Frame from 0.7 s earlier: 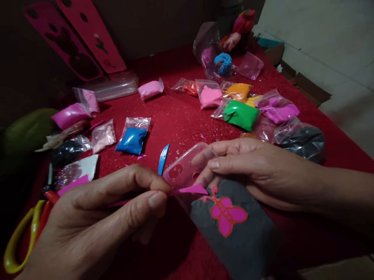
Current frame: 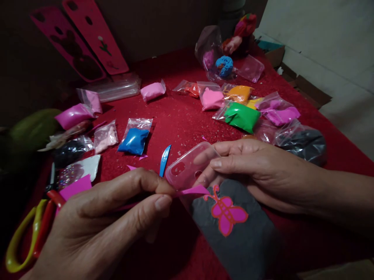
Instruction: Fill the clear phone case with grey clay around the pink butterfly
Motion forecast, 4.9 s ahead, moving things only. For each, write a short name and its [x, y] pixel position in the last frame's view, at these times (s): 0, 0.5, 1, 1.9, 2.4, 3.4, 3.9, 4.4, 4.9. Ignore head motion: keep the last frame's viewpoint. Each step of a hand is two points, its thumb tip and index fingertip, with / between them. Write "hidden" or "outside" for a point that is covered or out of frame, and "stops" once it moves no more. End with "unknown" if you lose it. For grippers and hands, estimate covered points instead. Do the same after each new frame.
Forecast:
clear phone case with pink butterfly: [224, 212] [221, 209] [221, 199] [221, 191] stops
pink sculpting tool: [158, 197] [149, 186] [133, 148] [173, 151] [170, 163] stops
plastic bag of grey clay: [303, 144] [303, 144] [303, 144] [303, 144] [291, 146] [313, 196] [342, 271] [337, 263] [343, 272]
left hand: [166, 203]/[172, 204] [159, 182]/[158, 191] [138, 155]/[138, 144] [166, 174]/[175, 170] [163, 170]/[172, 163] [291, 203]/[289, 204] outside outside/[308, 269] [308, 267]/outside
right hand: [205, 168]/[191, 166] [206, 164]/[201, 164] [209, 165]/[202, 157] [266, 148]/[237, 123] [286, 155]/[281, 121] [311, 212]/[334, 151] [337, 264]/[343, 210] [331, 256]/outside [327, 256]/[373, 219]

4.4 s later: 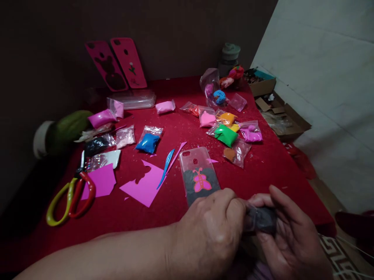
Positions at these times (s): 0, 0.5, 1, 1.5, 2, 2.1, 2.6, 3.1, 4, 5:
plastic bag of grey clay: [259, 220] [260, 224] [261, 219] [256, 211] [258, 212] [254, 206] [253, 203] [249, 204] [252, 219] [248, 210]
small lump of grey clay: hidden hidden hidden hidden [244, 232] [247, 237] [236, 196] hidden hidden hidden
left hand: [245, 228]/[245, 224] [244, 221]/[241, 226] [247, 227]/[244, 228] [237, 213]/[241, 212] [242, 238]/[241, 242] [252, 250]/[243, 244] [238, 202]/[241, 207] [232, 202]/[237, 207] [242, 224]/[251, 226] [244, 217]/[248, 205]
right hand: [259, 220]/[270, 189] [258, 220]/[265, 190] [260, 219]/[270, 186] [255, 214]/[259, 181] [258, 213]/[260, 179] [257, 209]/[257, 177] [253, 205]/[254, 173] [250, 207]/[248, 178] [256, 214]/[249, 176] [250, 202]/[249, 172]

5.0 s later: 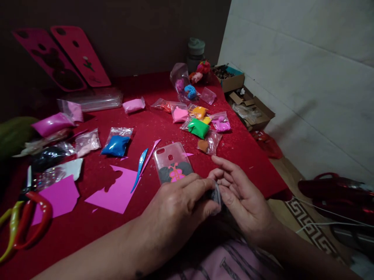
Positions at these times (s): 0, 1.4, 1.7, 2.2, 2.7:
plastic bag of grey clay: [217, 194] [220, 198] [222, 197] [229, 182] [230, 159]
small lump of grey clay: hidden hidden hidden [197, 167] [186, 178]
left hand: [215, 202]/[218, 190] [205, 202]/[211, 196] [206, 205]/[209, 209] [198, 175]/[206, 168] [191, 179]/[191, 179]
right hand: [219, 187]/[214, 160] [213, 211]/[206, 174] [211, 207]/[203, 188] [223, 186]/[214, 171] [235, 152]/[233, 139]

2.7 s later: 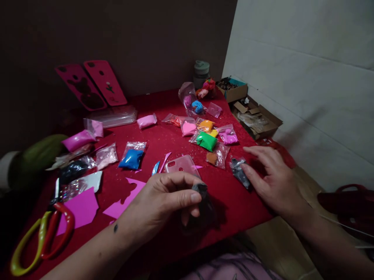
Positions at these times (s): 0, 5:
right hand: [245, 165]/[242, 152] [191, 151]/[182, 142]

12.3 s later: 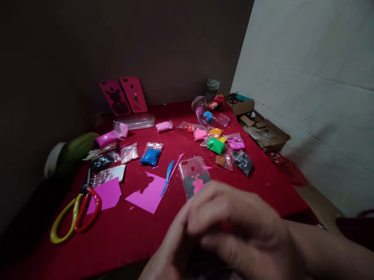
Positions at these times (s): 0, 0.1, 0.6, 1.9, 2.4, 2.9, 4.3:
small lump of grey clay: [215, 184] [217, 195] [195, 224] hidden [207, 226] hidden [193, 149]
left hand: [172, 244]/[203, 201] [176, 271]/[191, 209] [189, 199]/[182, 156] unknown
right hand: [203, 234]/[191, 238] [217, 197]/[206, 189] [195, 223]/[187, 207] unknown

